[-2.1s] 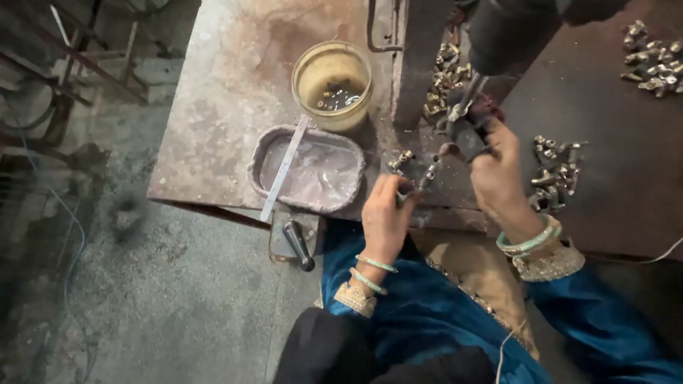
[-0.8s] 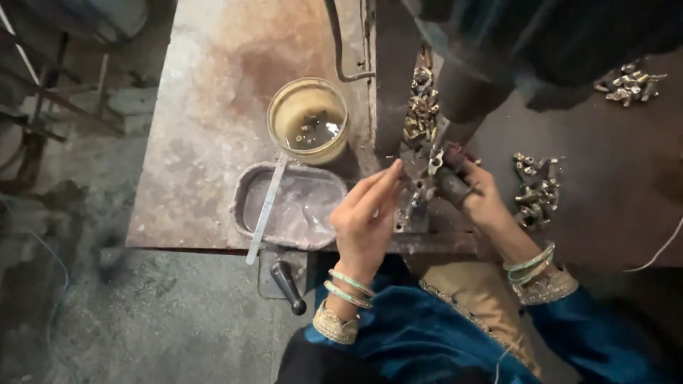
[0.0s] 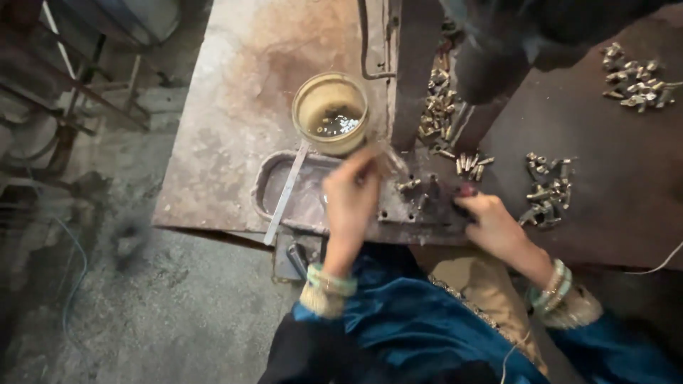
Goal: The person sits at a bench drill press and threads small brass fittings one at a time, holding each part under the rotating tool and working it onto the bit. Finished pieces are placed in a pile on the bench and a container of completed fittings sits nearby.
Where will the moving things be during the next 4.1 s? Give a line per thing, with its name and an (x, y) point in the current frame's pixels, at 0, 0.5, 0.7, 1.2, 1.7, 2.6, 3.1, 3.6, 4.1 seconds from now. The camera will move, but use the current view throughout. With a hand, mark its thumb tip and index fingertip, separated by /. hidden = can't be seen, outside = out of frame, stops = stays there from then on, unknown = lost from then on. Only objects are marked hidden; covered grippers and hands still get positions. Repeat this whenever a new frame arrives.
dark clamp holder with red cloth: (461, 203) (450, 157) (450, 151) (448, 157) (462, 147) (464, 137) (468, 155) (460, 162) (463, 157)
brass fitting: (423, 201) (439, 139) (454, 121) (437, 140) (449, 132) (454, 119) (455, 135) (447, 140) (451, 140)
small metal pin: hidden hidden hidden hidden hidden hidden (348, 205) (387, 217) (414, 204)
left hand: (381, 165)/(379, 149) (432, 157)/(429, 142) (444, 140)/(439, 118) (537, 211)/(531, 193) (452, 221)/(461, 187) (446, 239)/(454, 226) (345, 209)/(347, 203) (384, 228)/(381, 220) (413, 220)/(411, 208)
right hand: (473, 225)/(459, 199) (452, 175)/(436, 136) (448, 160)/(444, 140) (455, 179)/(466, 149) (460, 153)/(440, 138) (463, 164)/(466, 133) (461, 163)/(456, 140) (453, 171)/(449, 146) (460, 161)/(456, 142)

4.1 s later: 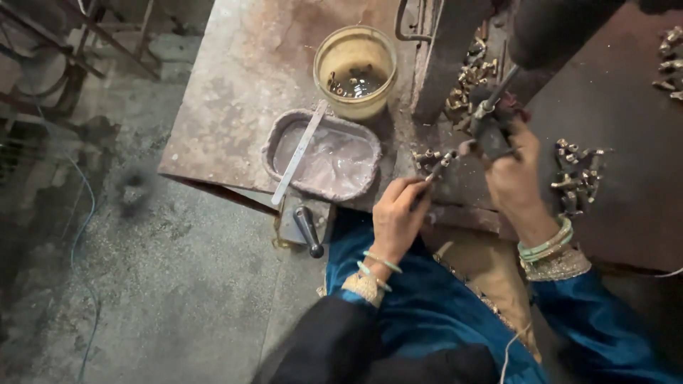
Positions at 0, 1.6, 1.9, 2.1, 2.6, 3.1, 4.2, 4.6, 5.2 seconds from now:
dark clamp holder with red cloth: (491, 130) hidden (489, 137) (490, 144) (474, 169) (458, 170) (486, 134) (514, 113) (500, 121)
small brass stem tool: (427, 158) (444, 171) (404, 185) (420, 167) (427, 156) hidden (433, 164) stops
brass fitting: (482, 109) hidden (478, 113) (481, 121) (458, 155) hidden hidden hidden hidden
brass fitting: (445, 162) (445, 162) (445, 162) (445, 162) (445, 162) (445, 162) (506, 106) (546, 94) (505, 108)
brass fitting: hidden hidden hidden hidden hidden hidden hidden (464, 176) (446, 184)
left hand: (428, 194)/(428, 181) (453, 184)/(442, 167) (419, 195)/(409, 175) (427, 179)/(414, 156) (429, 164)/(438, 143) (405, 144)/(408, 121) (575, 210)/(602, 194) (468, 188)/(470, 164) (511, 220)/(526, 204)
right hand: (486, 135)/(485, 114) (459, 137)/(452, 125) (484, 164)/(477, 132) (481, 154)/(473, 131) (485, 191)/(478, 163) (478, 189)/(458, 166) (490, 163)/(497, 131) (508, 125)/(487, 111) (502, 145)/(484, 114)

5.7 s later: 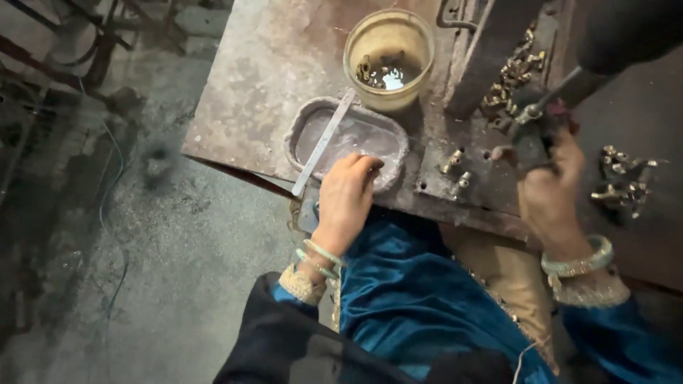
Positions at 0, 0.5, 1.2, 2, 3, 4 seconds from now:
dark clamp holder with red cloth: (534, 139) (538, 141) (531, 131) (522, 129) (475, 187) (506, 138)
small brass stem tool: (452, 161) (452, 161) (452, 161) (425, 171) hidden hidden
brass fitting: (528, 113) (517, 102) (538, 115) (565, 82) hidden hidden
brass fitting: (462, 183) (462, 183) (462, 183) (462, 183) (457, 161) (506, 109)
small metal pin: (377, 167) (375, 167) (449, 196) hidden hidden hidden
left hand: (379, 178)/(383, 166) (378, 172)/(378, 163) (446, 202)/(442, 194) (436, 181)/(429, 157) (452, 162)/(448, 159) (508, 125)/(511, 93)
right hand: (526, 146)/(526, 122) (528, 148)/(529, 122) (522, 146)/(522, 113) (514, 145)/(505, 122) (495, 208)/(483, 174) (505, 153)/(501, 127)

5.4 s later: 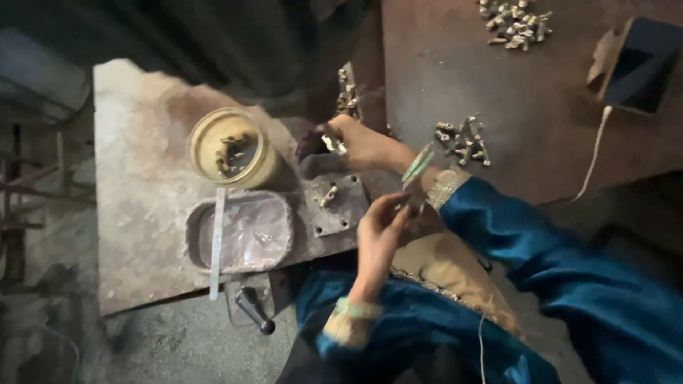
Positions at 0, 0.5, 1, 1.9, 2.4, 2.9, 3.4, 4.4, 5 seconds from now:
dark clamp holder with red cloth: (317, 158) (315, 141) (324, 145) (334, 136) (326, 140) (320, 133) (320, 136) (370, 201) (320, 142)
brass fitting: (332, 143) (335, 140) (337, 145) (352, 145) (344, 146) (340, 145) (322, 133) hidden hidden
brass fitting: (406, 206) (342, 211) (342, 211) (342, 211) (342, 211) (342, 211) (339, 208) (333, 203) (341, 144)
small metal pin: hidden hidden hidden (302, 229) (333, 227) hidden hidden hidden hidden
left hand: (406, 204)/(401, 193) (402, 200)/(400, 192) (397, 237)/(391, 221) (297, 243)/(297, 234) (337, 236)/(329, 228) (327, 207)/(319, 190) (288, 192)/(252, 173) (332, 212)/(317, 200) (313, 207)/(293, 185)
right hand: (311, 166)/(311, 156) (316, 149)/(315, 133) (321, 160)/(314, 147) (334, 138)/(331, 130) (321, 144)/(319, 137) (312, 144)/(311, 128) (334, 154)/(334, 148) (385, 212)/(363, 192) (317, 149)/(313, 135)

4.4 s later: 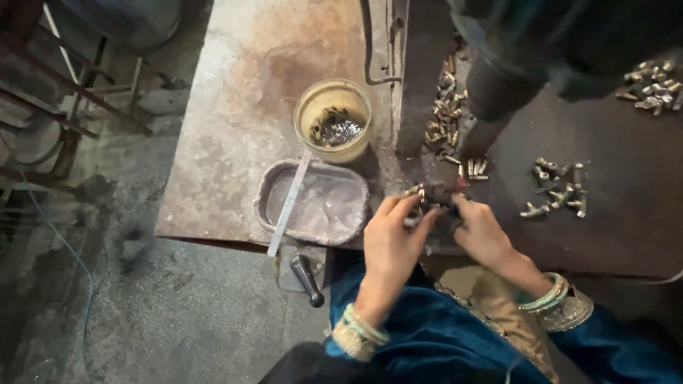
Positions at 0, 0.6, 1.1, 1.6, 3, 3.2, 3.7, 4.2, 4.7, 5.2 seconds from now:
dark clamp holder with red cloth: (444, 209) (429, 136) (429, 139) (433, 144) (456, 140) (449, 141) (444, 135) (444, 139) (426, 171) (442, 210)
brass fitting: (416, 201) (452, 145) (449, 145) (453, 150) (476, 154) (468, 155) (465, 149) (464, 152) (452, 176) (396, 157)
small metal pin: hidden hidden hidden hidden (366, 214) (406, 230) (417, 228) hidden hidden hidden
left hand: (427, 209)/(415, 193) (422, 198)/(413, 171) (528, 223)/(537, 194) (442, 220)/(442, 196) (357, 219)/(357, 210) (398, 240)/(395, 230) (421, 231)/(414, 219) (420, 210)/(414, 189) (441, 193)/(451, 169) (388, 175)/(380, 151)
right hand: (456, 225)/(440, 199) (425, 143)/(425, 128) (434, 152)/(432, 133) (436, 155)/(430, 142) (442, 149)/(444, 138) (437, 149)/(442, 138) (437, 142)/(440, 135) (438, 144)/(439, 133) (440, 170)/(438, 174) (456, 224)/(454, 191)

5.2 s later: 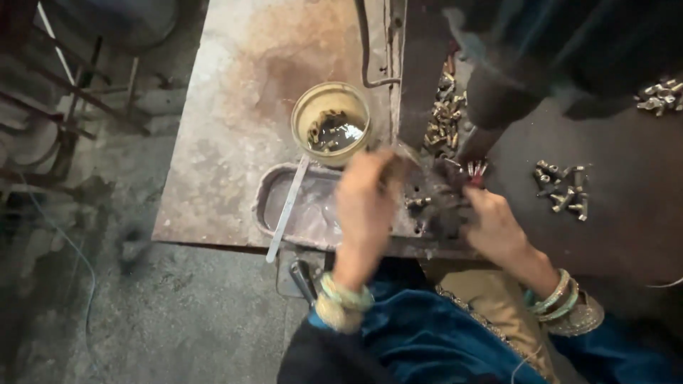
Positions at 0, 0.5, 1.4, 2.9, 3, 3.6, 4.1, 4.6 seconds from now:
dark clamp holder with red cloth: (448, 211) (450, 215) (430, 143) (443, 167) (438, 167) (460, 137) (460, 140) (450, 136)
brass fitting: (435, 210) (429, 203) (451, 150) (469, 155) (469, 157) (480, 156) (478, 157) (469, 151)
small metal pin: hidden hidden hidden hidden hidden hidden (378, 223) (423, 221)
left hand: (393, 175)/(385, 151) (427, 224)/(423, 209) (429, 229)/(423, 203) (478, 191)/(478, 187) (479, 200)/(482, 194) (351, 228)/(355, 219) (369, 233)/(369, 223) (420, 240)/(419, 227)
right hand: (462, 225)/(460, 191) (459, 235)/(443, 212) (429, 162)/(428, 151) (436, 181)/(437, 179) (432, 177)/(432, 171) (449, 147)/(452, 142) (450, 152)/(455, 148) (440, 147)/(443, 135)

